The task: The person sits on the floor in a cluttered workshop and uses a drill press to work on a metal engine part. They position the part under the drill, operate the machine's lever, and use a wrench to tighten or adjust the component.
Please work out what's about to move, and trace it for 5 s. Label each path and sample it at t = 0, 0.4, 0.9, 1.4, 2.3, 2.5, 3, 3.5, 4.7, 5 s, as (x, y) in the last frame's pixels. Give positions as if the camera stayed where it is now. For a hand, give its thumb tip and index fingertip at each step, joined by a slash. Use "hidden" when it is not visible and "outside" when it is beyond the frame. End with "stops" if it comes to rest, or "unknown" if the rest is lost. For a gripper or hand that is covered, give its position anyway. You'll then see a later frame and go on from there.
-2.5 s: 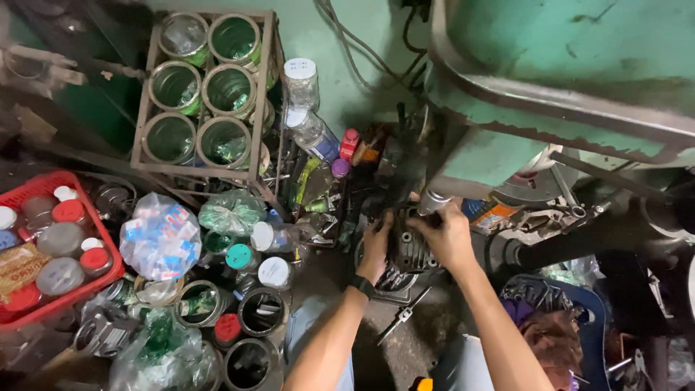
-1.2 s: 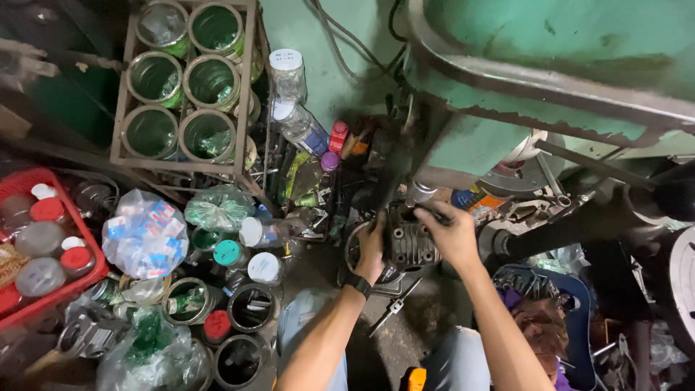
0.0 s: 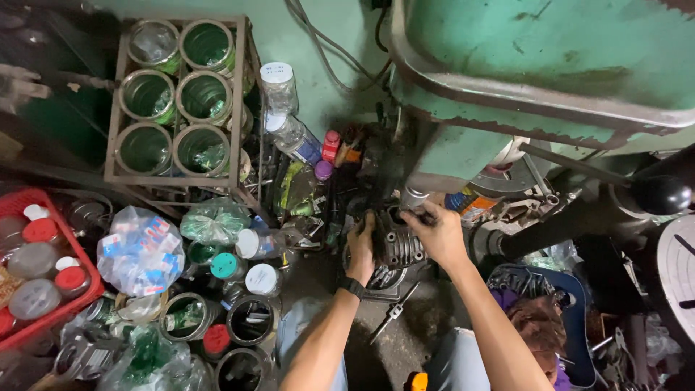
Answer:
large steel combination wrench: (534, 174) (534, 174) (534, 174) (534, 174) (534, 174) (534, 174) (534, 174) (534, 174) (540, 186) (554, 220)
right hand: (404, 216)/(413, 207) (404, 216)/(413, 205) (405, 216)/(413, 205) (405, 217)/(416, 209) (435, 227)/(439, 222) (433, 231)/(426, 235) (435, 224)/(440, 222) (393, 214)/(408, 207) (536, 193)/(552, 193) (538, 261)/(537, 251)

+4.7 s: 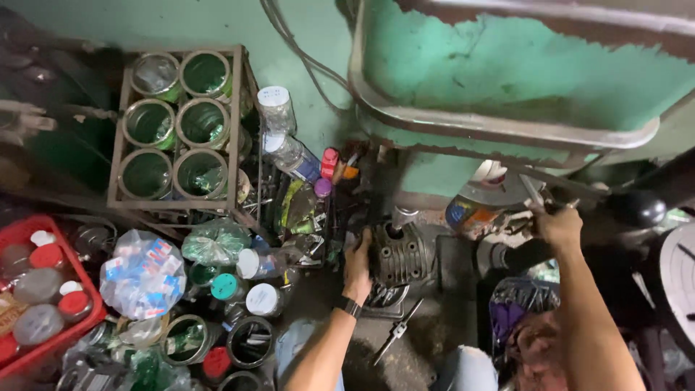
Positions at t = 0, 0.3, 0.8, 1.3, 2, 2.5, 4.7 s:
finned metal cylinder head: (400, 256) (406, 255) (406, 255) (415, 263) (411, 257) (410, 264) (427, 259)
large steel combination wrench: (534, 195) (547, 230) (515, 302) (341, 251) (409, 292) (473, 292) hidden
left hand: (366, 231)/(375, 229) (368, 230)/(374, 232) (371, 232)/(377, 232) (378, 235)/(384, 237) (378, 232)/(384, 236) (375, 237)/(382, 239) (390, 232)/(394, 235)
right hand: (531, 202)/(548, 202) (535, 272)/(534, 261) (481, 328)/(481, 306) (327, 252)/(327, 245) (442, 307)/(418, 291) (492, 297)/(475, 295) unknown

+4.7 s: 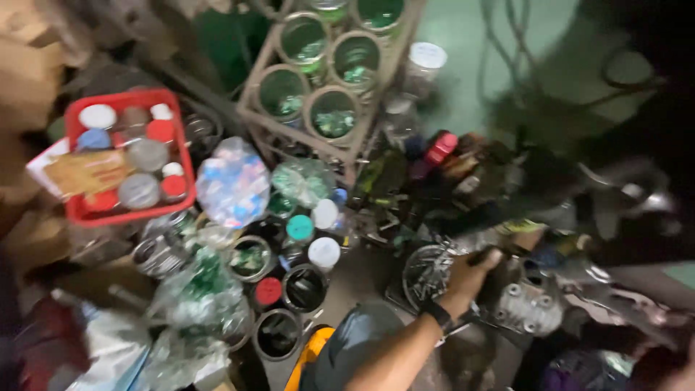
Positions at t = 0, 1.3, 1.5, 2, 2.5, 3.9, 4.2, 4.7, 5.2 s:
finned metal cylinder head: (526, 302) (513, 298) (518, 305) (528, 299) (537, 319) (497, 286) (498, 287) (505, 297) (476, 282)
large steel combination wrench: hidden (597, 341) (591, 293) hidden hidden outside stops
left hand: (497, 255)/(493, 257) (486, 255)/(486, 254) (492, 259)/(486, 258) (502, 249)/(498, 247) (509, 266)/(502, 261) outside outside outside (681, 306)/outside

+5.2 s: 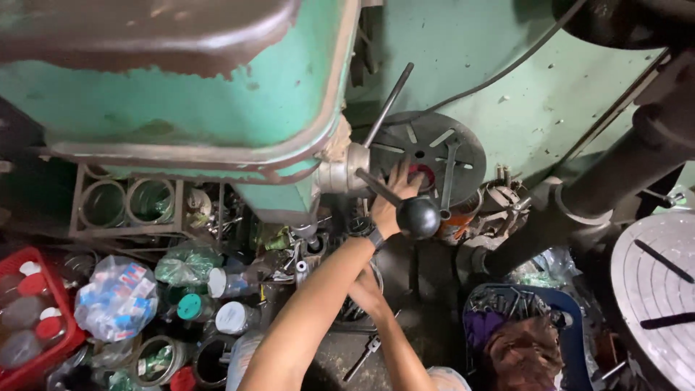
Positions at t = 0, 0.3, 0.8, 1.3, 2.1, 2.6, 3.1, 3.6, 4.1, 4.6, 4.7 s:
finned metal cylinder head: (313, 264) (307, 266) (308, 266) (340, 262) (321, 265) (320, 265) (317, 267) (317, 268) (314, 264) stops
left hand: (425, 203)/(421, 173) (422, 197)/(416, 186) (421, 199)/(420, 180) (269, 268)/(301, 262) (287, 241)/(314, 236) (289, 239)/(317, 240) (286, 240)/(313, 240) (281, 274)/(282, 269) (427, 191)/(399, 152) (414, 191)/(409, 182) (413, 189)/(407, 182)
right hand: (335, 274)/(337, 259) (333, 269)/(340, 250) (333, 271)/(338, 256) (346, 268)/(357, 244) (328, 273)/(346, 241) (324, 272)/(344, 238) (323, 275)/(345, 241) (324, 274)/(347, 241) (339, 283)/(347, 256) (332, 273)/(333, 260) (332, 272)/(333, 259)

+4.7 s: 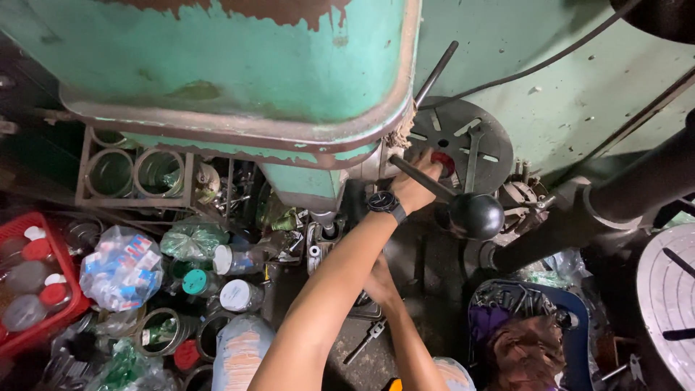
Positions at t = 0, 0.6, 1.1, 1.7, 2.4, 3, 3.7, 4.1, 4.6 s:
finned metal cylinder head: (325, 252) (327, 249) (350, 250) (334, 249) (330, 245) (330, 242) (328, 238) (358, 246) (347, 247)
left hand: (437, 182)/(431, 174) (433, 194)/(440, 183) (267, 258)/(295, 250) (439, 172)/(442, 162) (439, 182)/(433, 171) (439, 179)/(435, 171) (430, 183)/(443, 158) (281, 240)/(328, 241) (319, 220)/(331, 215)
right hand: (347, 262)/(348, 249) (350, 267)/(353, 250) (359, 261)/(375, 230) (354, 258)/(358, 238) (353, 252)/(352, 240) (353, 251)/(352, 240) (350, 253)/(352, 240) (367, 253)/(382, 221) (354, 252)/(370, 223)

